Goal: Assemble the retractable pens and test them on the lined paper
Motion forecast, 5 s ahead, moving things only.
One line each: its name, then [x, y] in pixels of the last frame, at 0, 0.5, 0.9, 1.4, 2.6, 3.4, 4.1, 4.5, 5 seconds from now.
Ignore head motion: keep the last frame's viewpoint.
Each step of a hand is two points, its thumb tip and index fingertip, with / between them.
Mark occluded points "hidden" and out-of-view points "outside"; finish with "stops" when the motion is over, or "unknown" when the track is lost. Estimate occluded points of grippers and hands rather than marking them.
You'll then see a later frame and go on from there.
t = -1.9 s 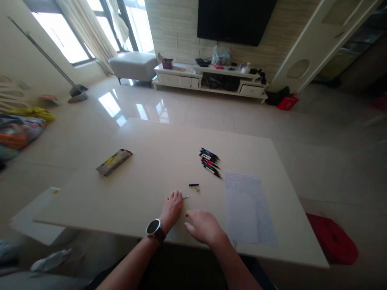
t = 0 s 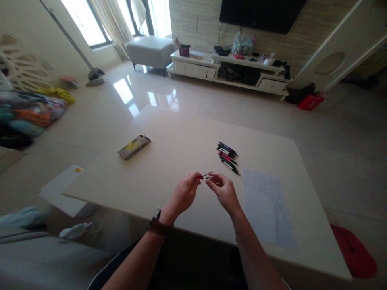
pink retractable pen body: [199, 178] [191, 173] [192, 175] [197, 178] [199, 185] [200, 183] [198, 181] [199, 179] [201, 178]
thin ink refill: [208, 174] [200, 171] [201, 173] [204, 177] hidden hidden hidden hidden hidden
black pen grip section: [209, 177] [208, 176] [218, 171] [218, 176] [206, 183] [206, 182] [208, 181] [206, 178] [209, 176]
left hand: [199, 179]/[203, 182] [193, 173]/[197, 177] [196, 177]/[194, 182] [201, 178]/[200, 185] [203, 188]/[206, 180] [203, 183]/[201, 186] [203, 184]/[203, 184] [202, 180]/[202, 184] [207, 180]/[206, 184]
right hand: [207, 180]/[208, 176] [207, 185]/[204, 178] [217, 175]/[212, 174] [216, 177]/[216, 175] [205, 184]/[206, 182] [207, 180]/[209, 181] [212, 175]/[213, 188] [228, 186]/[230, 190] [233, 198]/[232, 198]

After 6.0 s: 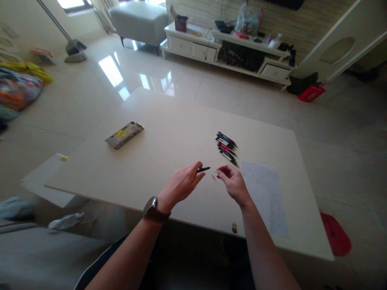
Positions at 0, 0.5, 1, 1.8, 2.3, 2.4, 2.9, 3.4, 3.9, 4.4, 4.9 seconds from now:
pink retractable pen body: [197, 172] [201, 173] [204, 173] [202, 175] [204, 175] [205, 174] [205, 177] [205, 177] [205, 178] [200, 177] [201, 176]
black pen grip section: [204, 169] [209, 172] [210, 172] [211, 172] [213, 173] [213, 173] [212, 175] [212, 175] [212, 176] [232, 169] [213, 175]
left hand: [204, 174]/[202, 172] [204, 172]/[203, 178] [207, 173]/[205, 178] [208, 177]/[204, 178] [208, 176]/[208, 176] [208, 175]/[208, 177] [206, 174]/[206, 181] stops
right hand: [217, 171]/[217, 172] [223, 169]/[224, 170] [224, 169]/[225, 170] [222, 169]/[223, 171] [217, 170]/[214, 179] [218, 170]/[215, 180] [217, 172]/[218, 183] [216, 173]/[217, 183] [216, 173]/[218, 184] [236, 166]/[236, 177] [217, 171]/[214, 179]

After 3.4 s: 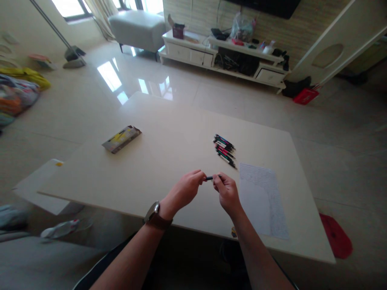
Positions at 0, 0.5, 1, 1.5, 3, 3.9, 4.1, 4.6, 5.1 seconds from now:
black pen grip section: [210, 178] [210, 179] [229, 171] [211, 178] [209, 178] [209, 178] [209, 179] [209, 177] [211, 174]
left hand: [201, 178]/[205, 185] [205, 178]/[205, 186] [204, 177]/[204, 184] [209, 179]/[206, 185] [208, 181]/[205, 184] [208, 181]/[204, 184] [208, 180]/[204, 185] stops
right hand: [214, 175]/[215, 186] [214, 175]/[216, 186] [234, 168]/[234, 180] [214, 173]/[212, 182] [218, 173]/[224, 171] [220, 173]/[225, 171] [216, 174]/[222, 172] [210, 180]/[212, 171] [214, 174]/[211, 173]

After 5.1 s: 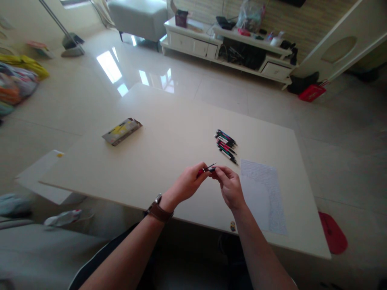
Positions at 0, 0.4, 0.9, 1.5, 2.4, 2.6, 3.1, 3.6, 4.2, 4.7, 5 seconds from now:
black pen grip section: [212, 169] [226, 165] [224, 165] [212, 170] [212, 172] [211, 172] [212, 173] [213, 175] [211, 174] [213, 175] [209, 168]
left hand: [210, 173]/[208, 177] [208, 173]/[208, 173] [208, 173]/[207, 177] [206, 173]/[206, 174] [206, 175]/[208, 174] [205, 174]/[208, 173] [207, 175]/[209, 174] [207, 176]/[208, 176] [207, 176]/[208, 175] [208, 176]/[209, 177] [203, 170]/[202, 171]
right hand: [215, 169]/[213, 168] [234, 163]/[233, 163] [233, 163]/[232, 162] [219, 168]/[217, 168] [218, 168]/[218, 177] [216, 171]/[217, 173] [212, 175]/[215, 173] [210, 176]/[213, 175] [215, 173]/[215, 181] [216, 171]/[218, 186] [222, 168]/[219, 174]

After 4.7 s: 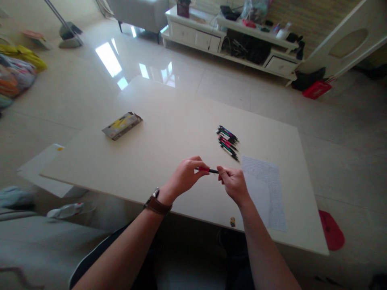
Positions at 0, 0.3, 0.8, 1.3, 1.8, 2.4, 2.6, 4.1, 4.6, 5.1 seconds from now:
pink retractable pen body: [203, 170] [199, 164] [194, 159] [202, 165] [204, 165] [205, 171] [205, 170] [200, 171] [206, 173] [335, 202]
black pen grip section: [214, 171] [211, 164] [205, 158] [211, 164] [214, 165] [216, 171] [215, 171] [211, 173] [217, 176] [323, 191]
small metal pen tip cone: [214, 172] [214, 172] [213, 166] [228, 163] [223, 164] [224, 172] [223, 171] hidden hidden hidden
left hand: [209, 172]/[210, 173] [204, 166]/[204, 167] [199, 160]/[200, 161] [207, 166]/[207, 168] [209, 166]/[209, 169] [211, 172]/[210, 173] [211, 172]/[211, 172] [208, 172]/[204, 174] [214, 175]/[212, 171] [233, 219]/[245, 216]
right hand: [218, 167]/[219, 182] [224, 164]/[220, 170] [212, 170]/[210, 170] [227, 162]/[228, 162] [225, 165]/[227, 163] [222, 166]/[222, 180] [223, 167]/[220, 174] [216, 171]/[215, 178] [215, 177]/[215, 179] [314, 180]/[316, 181]

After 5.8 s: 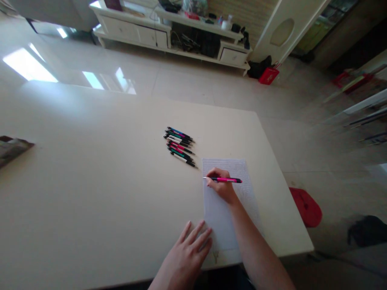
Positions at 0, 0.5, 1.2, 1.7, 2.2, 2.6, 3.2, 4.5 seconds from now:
pink retractable pen body: [227, 180] [224, 183] [238, 169] [220, 171] [176, 165] [180, 165] hidden hidden
black pen grip section: [213, 179] [211, 182] [223, 178] [217, 186] hidden hidden hidden hidden
small metal pen tip cone: [205, 178] [206, 181] [217, 181] [218, 193] hidden hidden hidden hidden
bunch of retractable pens: [180, 146] [180, 146] [180, 146] [180, 146] [180, 146] [180, 146] [172, 142] [168, 189]
left hand: [192, 261]/[214, 241] [197, 257]/[214, 241] [199, 259]/[214, 241] [208, 261]/[218, 242] [180, 260]/[186, 240] [158, 262]/[167, 243] [154, 262]/[165, 243] [149, 217]/[163, 203]
right hand: [206, 178]/[206, 180] [207, 182]/[208, 185] [223, 164]/[222, 168] [216, 164]/[221, 156] [176, 169]/[173, 157] [183, 168]/[186, 166] [170, 148]/[174, 136] [156, 186]/[166, 183]

